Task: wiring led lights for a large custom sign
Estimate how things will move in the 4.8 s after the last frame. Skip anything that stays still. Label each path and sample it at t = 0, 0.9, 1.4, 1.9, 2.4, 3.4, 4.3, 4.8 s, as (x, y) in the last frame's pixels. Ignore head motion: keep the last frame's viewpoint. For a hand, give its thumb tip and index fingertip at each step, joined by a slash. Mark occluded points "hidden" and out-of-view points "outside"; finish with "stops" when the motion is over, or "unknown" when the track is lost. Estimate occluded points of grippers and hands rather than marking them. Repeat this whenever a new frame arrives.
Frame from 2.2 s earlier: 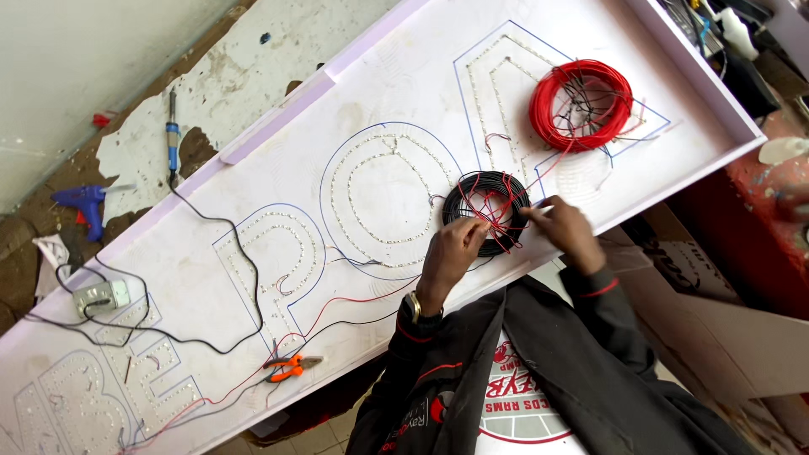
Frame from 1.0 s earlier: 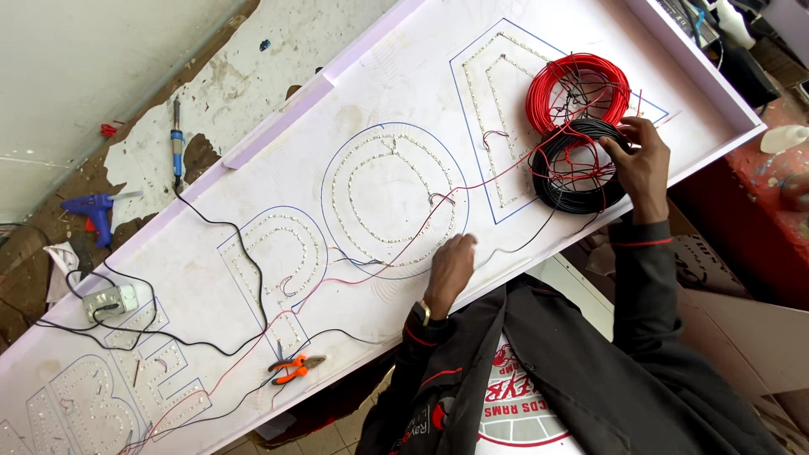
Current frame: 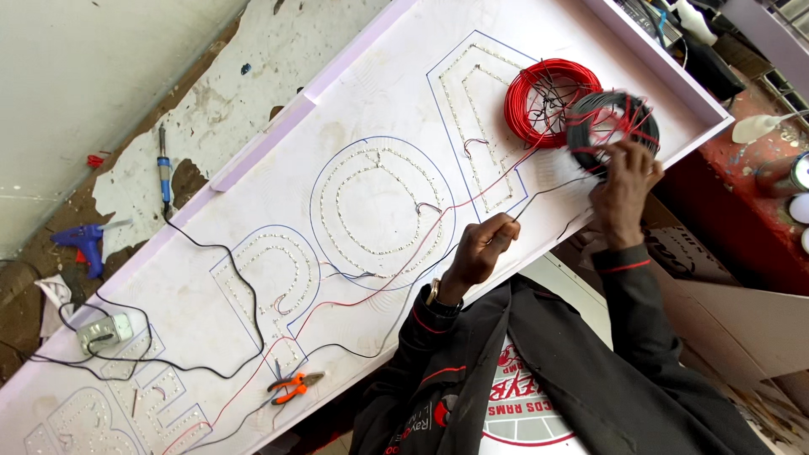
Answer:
black wire coil: (612, 133) (627, 124) (627, 124) hidden hidden hidden hidden hidden
long red wire: (379, 291) (379, 291) (338, 313) (359, 319) (361, 307) (325, 332) (280, 367) (273, 386)
long black wire: (517, 217) (397, 326) (355, 320) (347, 330) (327, 330) (320, 336) (269, 382) (250, 409)
left hand: (512, 226)/(515, 242) (456, 259)/(454, 244) (361, 318)/(344, 302) (346, 341)/(342, 339) (362, 325)/(364, 328) (318, 339)/(309, 349) (260, 395)/(265, 386) (245, 416)/(249, 407)
right hand: (611, 187)/(600, 148) (405, 282)/(403, 264) (359, 305)/(366, 284) (361, 327)/(356, 324) (370, 340)/(348, 309) (329, 353)/(313, 329) (277, 376)/(275, 364) (277, 384)/(279, 376)

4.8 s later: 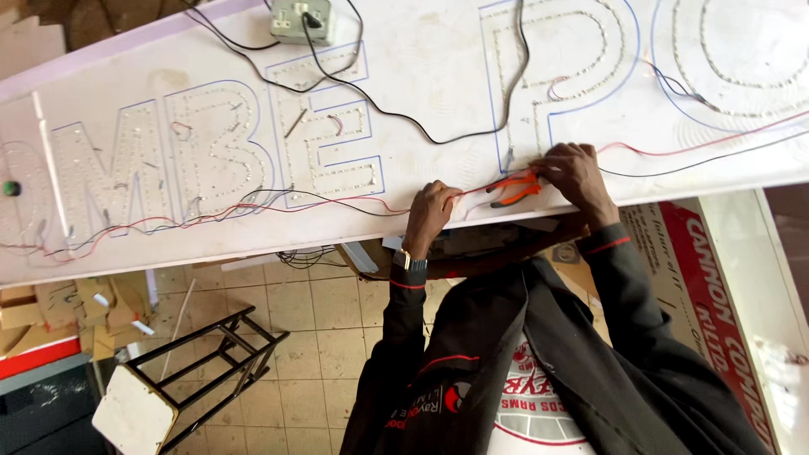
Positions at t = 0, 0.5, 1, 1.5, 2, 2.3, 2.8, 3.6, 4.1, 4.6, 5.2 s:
orange-handled pliers: (518, 187) (518, 187) (509, 186) (535, 168) (523, 182) (542, 191) (490, 197) (499, 199) (496, 187) (490, 170) (497, 166)
long red wire: (474, 191) (474, 185) (483, 182) (476, 187) (452, 195) (457, 192) (459, 183) (477, 167) (474, 161) (477, 161) (489, 153)
long black wire: (461, 196) (468, 185) (490, 182) (484, 180) (431, 200) (431, 205) (449, 201) stops
left hand: (452, 201)/(462, 193) (464, 200)/(477, 183) (464, 191)/(477, 179) (463, 198)/(471, 192) (442, 201)/(442, 196) (452, 201)/(448, 186) (454, 188)/(459, 182) (473, 174)/(473, 171) (468, 171)/(468, 167) (474, 174)/(475, 163) (438, 155)/(454, 136)
right hand: (535, 173)/(536, 167) (526, 191)/(526, 188) (486, 200)/(502, 209) (532, 177)/(532, 191) (532, 189)/(535, 203) (541, 212)/(541, 207) (494, 224)/(493, 204) (489, 214)/(484, 215) (494, 207)/(509, 213) (490, 180)/(501, 187) (490, 174)/(502, 173)

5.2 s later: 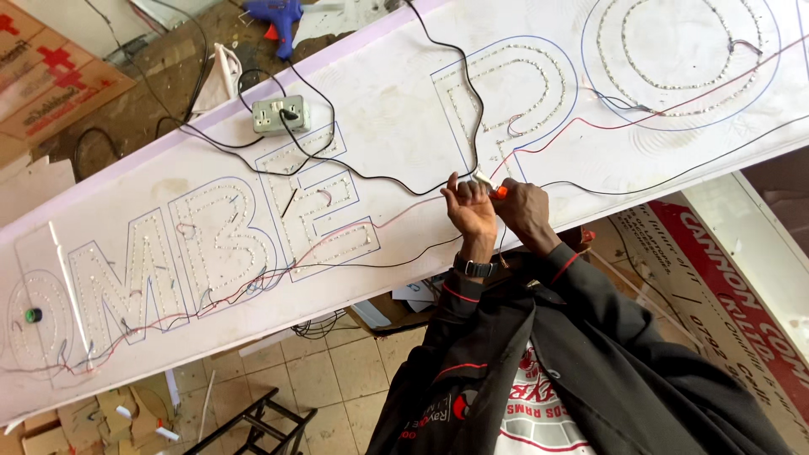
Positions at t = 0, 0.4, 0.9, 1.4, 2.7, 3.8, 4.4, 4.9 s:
orange-handled pliers: (497, 191) (497, 192) (520, 207) (516, 219) (506, 182) (575, 184) stops
long red wire: (487, 181) (484, 185) (481, 196) (482, 196) (494, 180) (484, 194) stops
long black wire: (449, 240) (449, 240) (449, 240) (487, 203) (498, 196) (482, 227) (490, 222) (501, 218)
left hand: (439, 191)/(450, 171) (450, 196)/(455, 177) (480, 207)/(479, 216) (476, 211)/(476, 206) (451, 201)/(467, 205) (451, 220)/(453, 216) (483, 240)/(480, 245) (481, 214)/(481, 213)
right hand: (492, 200)/(503, 197) (495, 201)/(503, 198) (526, 215)/(526, 207) (521, 233)/(531, 239) (507, 192)/(513, 189) (483, 224)/(481, 218) (484, 219)/(481, 211) (490, 220)/(490, 214)

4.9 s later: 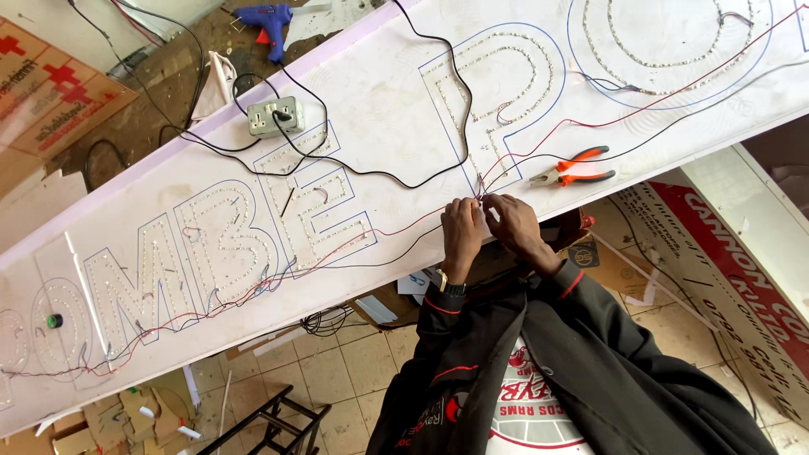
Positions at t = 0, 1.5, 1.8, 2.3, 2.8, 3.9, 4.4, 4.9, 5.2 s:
left hand: (477, 207)/(477, 205) (496, 212)/(490, 206) (488, 207)/(487, 207) (487, 207)/(484, 207) (489, 210)/(488, 208) (483, 208)/(480, 201) (476, 205)/(478, 202) (486, 209)/(484, 205) (483, 207)/(484, 204)
right hand: (487, 212)/(486, 206) (500, 211)/(496, 205) (495, 204)/(492, 202) (489, 204)/(493, 200) (493, 202)/(496, 203) (486, 197)/(491, 197) (492, 207)/(492, 203) (482, 199)/(487, 199) (487, 195)/(490, 197)

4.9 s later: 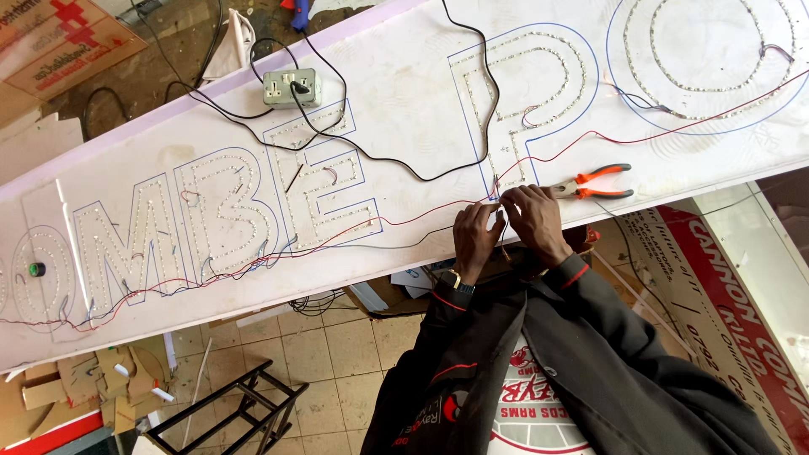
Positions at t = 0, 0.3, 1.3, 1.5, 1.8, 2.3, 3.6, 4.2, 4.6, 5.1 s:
right hand: (498, 200)/(503, 201) (503, 197)/(505, 199) (502, 197)/(509, 197) (503, 190)/(505, 187) (498, 214)/(500, 207) (500, 201)/(506, 202) (501, 204)/(507, 210) (505, 200)/(507, 200) (503, 216)/(505, 201) (498, 213)/(501, 210)

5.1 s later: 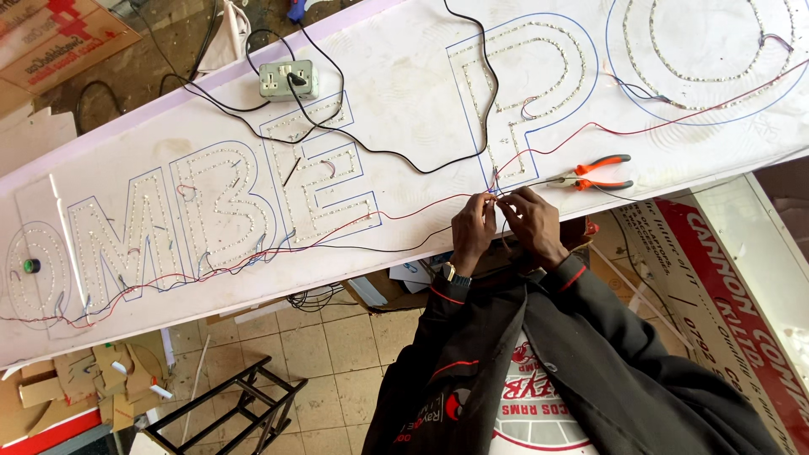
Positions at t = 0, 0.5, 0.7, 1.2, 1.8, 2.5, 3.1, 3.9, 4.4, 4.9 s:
left hand: (491, 200)/(494, 198) (493, 203)/(495, 196) (490, 200)/(493, 194) (490, 200)/(491, 199) (493, 201)/(494, 196) (486, 199)/(490, 194) (494, 202)/(494, 199) (486, 212)/(494, 208) (502, 197)/(496, 221) (505, 192)/(507, 196)
right hand: (497, 205)/(500, 202) (494, 193)/(501, 192) (500, 185)/(501, 185) (495, 202)/(498, 200) (495, 194)/(500, 195) (493, 203)/(495, 196) (498, 198)/(501, 200) (512, 214)/(519, 222) (515, 213)/(520, 210) (505, 217)/(508, 201)

